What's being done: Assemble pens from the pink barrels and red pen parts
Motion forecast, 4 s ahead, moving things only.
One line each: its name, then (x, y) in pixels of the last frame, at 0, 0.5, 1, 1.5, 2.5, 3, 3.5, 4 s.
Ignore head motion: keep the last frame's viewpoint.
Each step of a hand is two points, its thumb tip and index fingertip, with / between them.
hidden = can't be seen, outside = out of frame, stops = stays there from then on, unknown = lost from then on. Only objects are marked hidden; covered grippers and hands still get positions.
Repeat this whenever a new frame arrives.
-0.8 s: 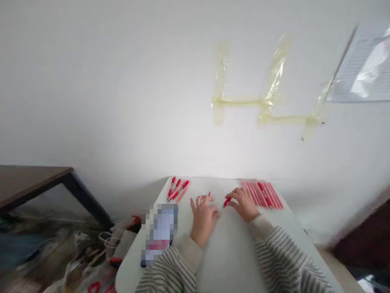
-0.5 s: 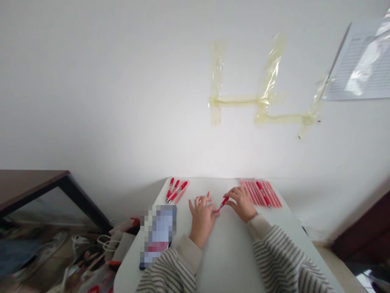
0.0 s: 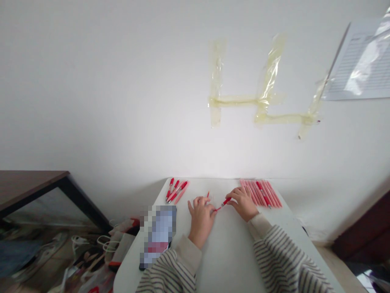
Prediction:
small red pen plunger: (218, 209) (215, 208) (215, 205) (216, 203) (220, 200) (217, 198) stops
left hand: (215, 213)/(216, 212) (214, 211)/(214, 211) (213, 209)/(214, 207) stops
right hand: (227, 201)/(226, 199) (233, 199)/(229, 200) (232, 201)/(223, 201) (224, 202)/(219, 199) (223, 195)/(222, 197) (219, 194)/(218, 196) (218, 194)/(216, 195) (233, 197)/(222, 200)

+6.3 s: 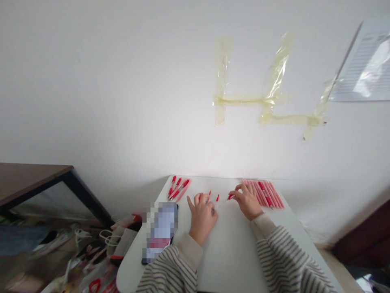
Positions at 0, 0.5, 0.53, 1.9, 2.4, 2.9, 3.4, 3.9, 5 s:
pen upper barrel with red clip: (231, 197) (227, 207) stops
left hand: (213, 211)/(215, 212) (213, 210)/(214, 210) (213, 210)/(214, 209) (210, 208)/(213, 200) (210, 207)/(212, 199) (210, 207)/(211, 200) (210, 207)/(211, 200) (211, 207)/(213, 201) (206, 204)/(207, 196)
right hand: (234, 196)/(229, 194) (229, 205)/(223, 205) (229, 205)/(223, 205) (225, 195)/(224, 196) (225, 194)/(222, 192) (223, 195)/(221, 197) (225, 193)/(221, 196) (232, 197)/(224, 196) (234, 201)/(226, 203)

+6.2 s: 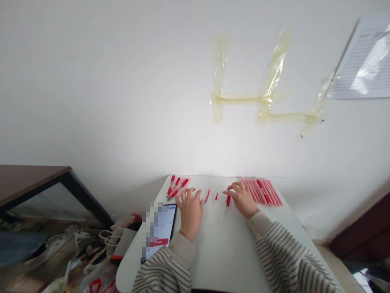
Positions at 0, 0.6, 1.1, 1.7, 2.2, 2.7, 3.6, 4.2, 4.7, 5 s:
pen barrel with red grip: (199, 197) (199, 197) (199, 197) (204, 196) (206, 197) (209, 198) (211, 199) (214, 195) (217, 193) (217, 194)
left hand: (201, 200)/(201, 191) (198, 199)/(199, 192) (198, 199)/(199, 193) (201, 195)/(201, 192) (203, 195)/(202, 195) (205, 200)/(206, 196) (206, 201)/(208, 198) (207, 205)/(205, 195) (199, 205)/(200, 203) (200, 202)/(202, 200)
right hand: (233, 195)/(222, 192) (219, 196)/(210, 195) (214, 199)/(209, 200) (218, 196)/(214, 195) (217, 198)/(213, 197) (216, 198)/(213, 195) (216, 199)/(213, 197) (219, 195)/(216, 195) (222, 193)/(220, 193) (222, 193)/(219, 193)

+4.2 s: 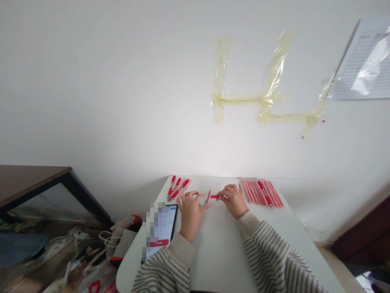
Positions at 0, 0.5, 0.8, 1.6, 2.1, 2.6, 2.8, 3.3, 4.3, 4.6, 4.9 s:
left hand: (207, 206)/(205, 196) (199, 206)/(201, 205) (200, 203)/(203, 201) (206, 205)/(209, 202) (207, 205)/(210, 202) (207, 204)/(208, 201) stops

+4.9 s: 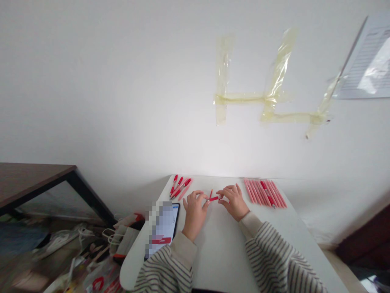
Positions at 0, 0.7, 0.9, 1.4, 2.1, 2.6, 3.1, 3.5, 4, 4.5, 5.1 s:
pen barrel with red grip: (214, 199) (214, 199) (214, 199) (214, 199) (214, 200) (215, 201) (207, 196) (200, 198) (200, 199) (201, 199) (205, 199)
left hand: (207, 202)/(209, 200) (207, 202)/(208, 199) (207, 202)/(209, 200) (207, 202)/(208, 199) (207, 202)/(208, 201) (207, 203)/(209, 204) (200, 200)/(202, 199) (196, 203)/(195, 202) (196, 204)/(195, 203) (199, 203)/(197, 199) (204, 204)/(205, 199)
right hand: (219, 199)/(216, 194) (221, 197)/(218, 196) (220, 197)/(218, 197) (219, 198)/(218, 196) (220, 198)/(218, 196) (221, 198)/(219, 201) (221, 196)/(218, 191) (224, 195)/(220, 192) (225, 195)/(222, 193) (225, 195)/(221, 193) (223, 193)/(217, 191)

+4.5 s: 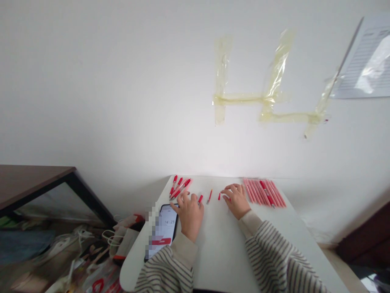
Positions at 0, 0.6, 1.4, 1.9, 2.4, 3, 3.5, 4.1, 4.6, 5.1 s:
thin red ink refill: (210, 196) (210, 196) (209, 197) (215, 196) (224, 199) (223, 200) (224, 200) (221, 196) (219, 198) (218, 201)
left hand: (199, 203)/(197, 199) (203, 204)/(205, 200) (197, 201)/(197, 200) (199, 200)/(197, 200) (203, 202)/(203, 199) (203, 202)/(202, 200) (202, 201)/(202, 201) (206, 202)/(207, 201) (207, 203)/(209, 201) (209, 204)/(210, 202)
right hand: (224, 195)/(221, 193) (223, 193)/(216, 191) (213, 192)/(210, 195) (217, 191)/(216, 194) (228, 194)/(226, 196) (227, 197)/(224, 199) (227, 196)/(225, 198) (227, 196)/(225, 196) (227, 197)/(224, 198) (225, 199)/(222, 199)

